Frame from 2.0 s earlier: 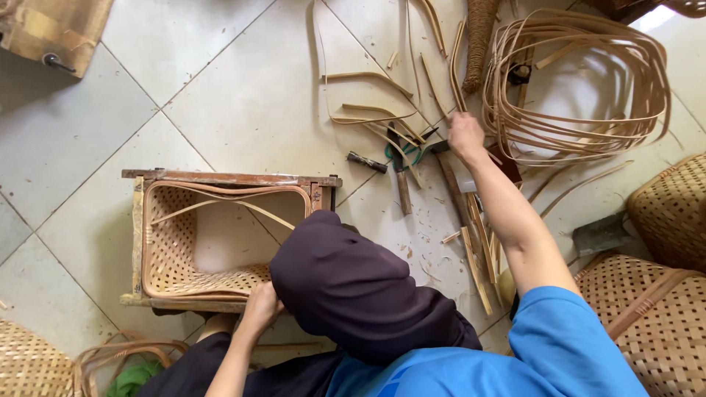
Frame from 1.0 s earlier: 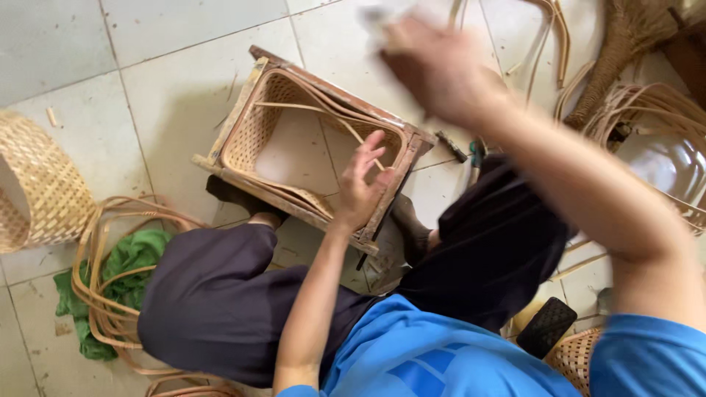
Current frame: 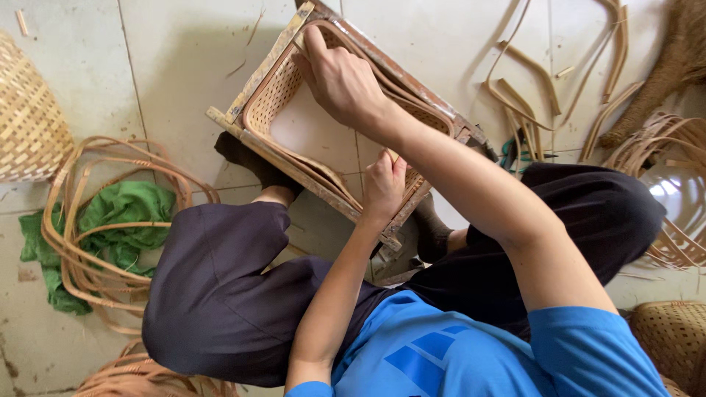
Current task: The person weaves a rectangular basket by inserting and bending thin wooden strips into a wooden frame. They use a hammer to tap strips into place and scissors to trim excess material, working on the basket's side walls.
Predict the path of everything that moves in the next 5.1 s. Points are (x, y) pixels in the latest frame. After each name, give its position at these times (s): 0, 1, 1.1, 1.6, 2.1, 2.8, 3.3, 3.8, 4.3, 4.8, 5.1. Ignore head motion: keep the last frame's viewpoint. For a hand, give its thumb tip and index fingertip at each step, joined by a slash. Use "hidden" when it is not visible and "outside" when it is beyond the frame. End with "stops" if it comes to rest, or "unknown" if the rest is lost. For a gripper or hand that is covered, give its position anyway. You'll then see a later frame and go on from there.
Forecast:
woven basket in wooden clamp frame: (336, 127) (336, 127) (336, 127) (343, 119) (359, 69) (334, 79) (351, 106) stops
wooden-handled hammer: (536, 215) (536, 215) (536, 215) (536, 215) (536, 215) (536, 215) (540, 208) (558, 182) (510, 161) (489, 194) (499, 183)
long pale bamboo strip: (353, 110) (340, 111) (349, 111) (379, 70) stops
left hand: (403, 156)/(399, 156) (381, 126)/(383, 126) (364, 114)/(366, 115) outside unknown
right hand: (299, 59)/(314, 48) (322, 120)/(325, 101) (361, 152)/(368, 139) (371, 224)/(356, 185) (423, 146)/(410, 114) (524, 162)/(529, 154) (528, 198)/(547, 193) (542, 177)/(555, 175) (475, 165)/(452, 135) (470, 206)/(467, 171) (476, 196)/(474, 178)

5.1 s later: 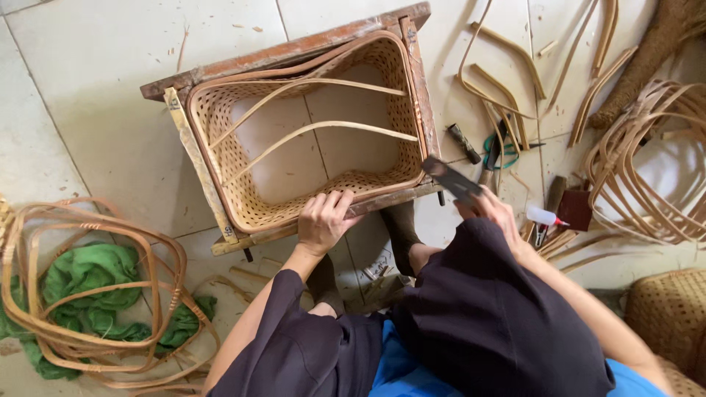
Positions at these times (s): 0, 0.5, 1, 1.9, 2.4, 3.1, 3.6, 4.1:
woven basket in wooden clamp frame: (306, 132) (310, 133) (309, 133) (328, 131) (337, 130) (344, 120) (345, 118) (321, 132)
wooden-handled hammer: (480, 204) (479, 171) (471, 131) (350, 70) (263, 111) (314, 202) (332, 209) (463, 168)
left hand: (363, 215)/(348, 192) (364, 216)/(348, 192) (361, 216)/(348, 193) (370, 219)/(356, 191) (375, 216)/(360, 189) (381, 211)/(369, 187) (375, 206)/(364, 183) (371, 217)/(355, 190)
right hand: (459, 208)/(454, 191) (459, 174)/(462, 153) (454, 136)/(456, 109) (340, 73)/(317, 45) (247, 110)/(217, 83) (316, 233)/(260, 199) (325, 219)/(275, 209) (460, 179)/(459, 148)

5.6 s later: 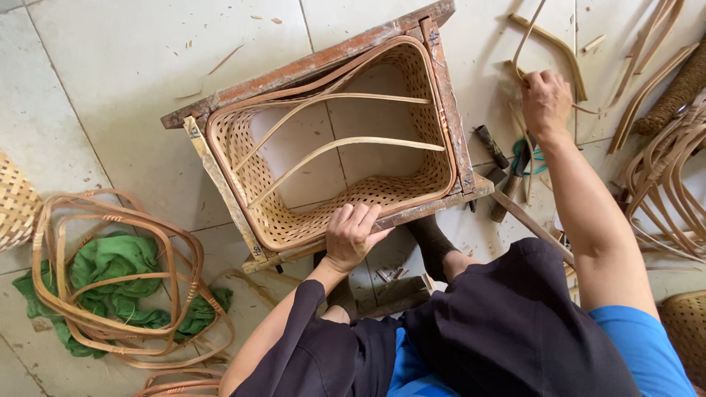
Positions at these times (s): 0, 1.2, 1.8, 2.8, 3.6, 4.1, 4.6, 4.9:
thin bent bamboo strip: (518, 116) (523, 111) (444, 109) (405, 127) (404, 128) (408, 127) (413, 129) (411, 133)
left hand: (389, 229)/(377, 207) (391, 226)/(377, 205) (395, 227)/(380, 209) (338, 90)/(330, 81) (325, 94)/(321, 82) (332, 83)/(333, 78) (328, 69)/(317, 57) (329, 73)/(316, 59)
right hand: (521, 83)/(523, 79) (510, 80)/(513, 77) (439, 24)/(428, 24) (376, 54)/(381, 66) (377, 55)/(380, 72) (386, 64)/(389, 73) (392, 69)/(390, 79) (387, 73)/(388, 76)

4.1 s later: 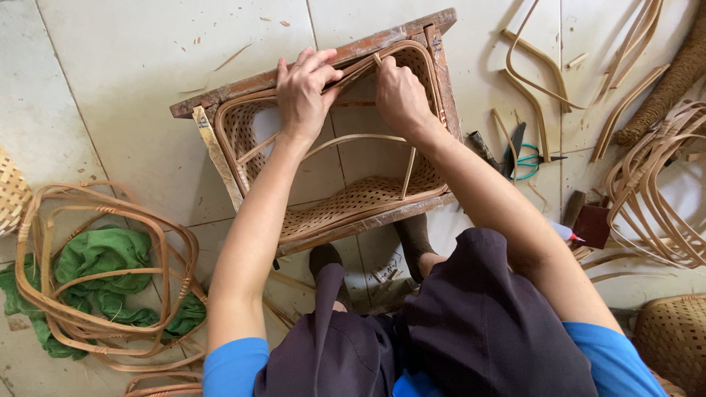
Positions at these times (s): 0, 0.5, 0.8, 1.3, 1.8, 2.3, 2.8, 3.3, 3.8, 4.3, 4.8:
thin bent bamboo strip: (408, 127) (412, 130) (411, 133) (410, 122) (408, 173) stops
bent bamboo strip: (535, 105) (535, 105) (535, 105) (535, 105) (528, 111) (457, 119) (385, 135) (389, 137) (392, 137) (388, 138) (386, 139)
left hand: (335, 86)/(336, 80) (331, 71)/(322, 60) (332, 75)/(321, 61) (366, 200)/(355, 180) (369, 236)/(358, 214) (371, 234)/(361, 212) (378, 228)/(358, 207) (326, 93)/(320, 83) (326, 87)/(320, 78) (314, 84)/(318, 69) (316, 81)/(314, 67)
right hand: (387, 70)/(390, 78) (393, 75)/(390, 85) (387, 79)/(388, 82) (404, 79)/(407, 74) (504, 95)/(508, 75) (471, 24)/(451, 40) (369, 75)/(367, 81) (375, 89)/(374, 79) (381, 93)/(377, 82) (355, 79)/(361, 80) (359, 85)/(361, 82)

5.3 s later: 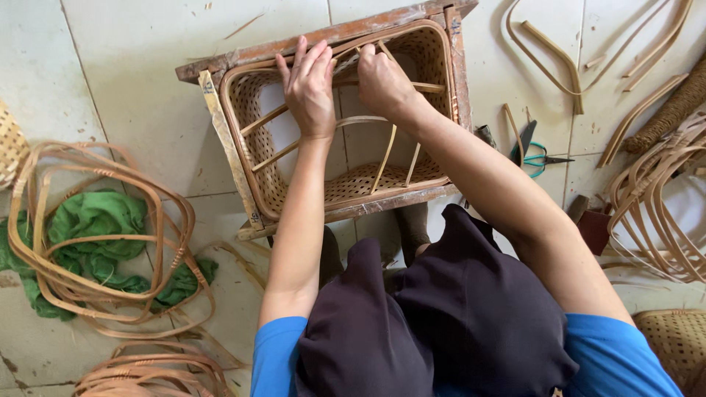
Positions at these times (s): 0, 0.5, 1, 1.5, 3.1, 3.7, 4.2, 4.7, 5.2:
woven basket in wooden clamp frame: (338, 121) (339, 120) (344, 117) (345, 128) (346, 127) (354, 128) (350, 128) stops
bent bamboo strip: (564, 58) (564, 58) (564, 58) (564, 58) hidden (370, 136) (366, 134) (370, 134) (376, 138)
left hand: (332, 59)/(331, 50) (332, 51)/(332, 45) (327, 56)/(321, 44) (299, 77)/(293, 66) (362, 229)/(348, 209) (366, 227)/(351, 209) (364, 226)/(345, 210) (312, 75)/(312, 62) (314, 72)/(314, 66)
right hand: (370, 75)/(372, 63) (365, 73)/(371, 60) (364, 67)/(368, 51) (319, 69)/(311, 22) unknown

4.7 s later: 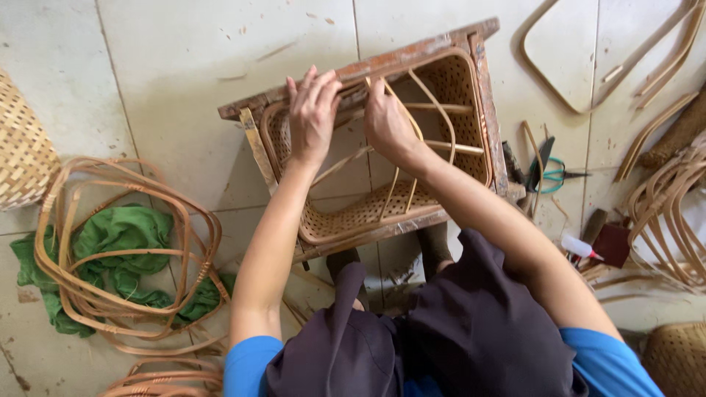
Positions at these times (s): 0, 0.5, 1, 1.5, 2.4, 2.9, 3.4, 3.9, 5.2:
woven basket in wooden clamp frame: (373, 146) (370, 146) (370, 148) (371, 143) (363, 155) (366, 153) (367, 154) (347, 157) (368, 154)
short bamboo strip: (537, 157) (537, 157) (537, 157) (537, 157) (537, 157) (535, 137) (541, 112) (524, 159) (524, 159)
curved bamboo strips: (649, 132) (649, 132) (649, 132) (649, 132) (649, 132) (649, 132) (649, 132) (636, 133) (592, 165)
left hand: (339, 93)/(340, 81) (341, 91)/(342, 85) (343, 86)/(342, 80) (337, 88)/(338, 81) (296, 108)/(301, 99) (291, 110)/(287, 105) (297, 107)/(294, 102) (279, 114)/(277, 107) (298, 107)/(295, 101)
right hand: (375, 106)/(378, 95) (381, 110)/(383, 88) (371, 115)/(371, 97) (365, 107)/(364, 93) (385, 84)/(380, 52) (521, 119)/(523, 121) (530, 84)/(532, 79) (594, 167)/(617, 158) (589, 198)/(598, 198)

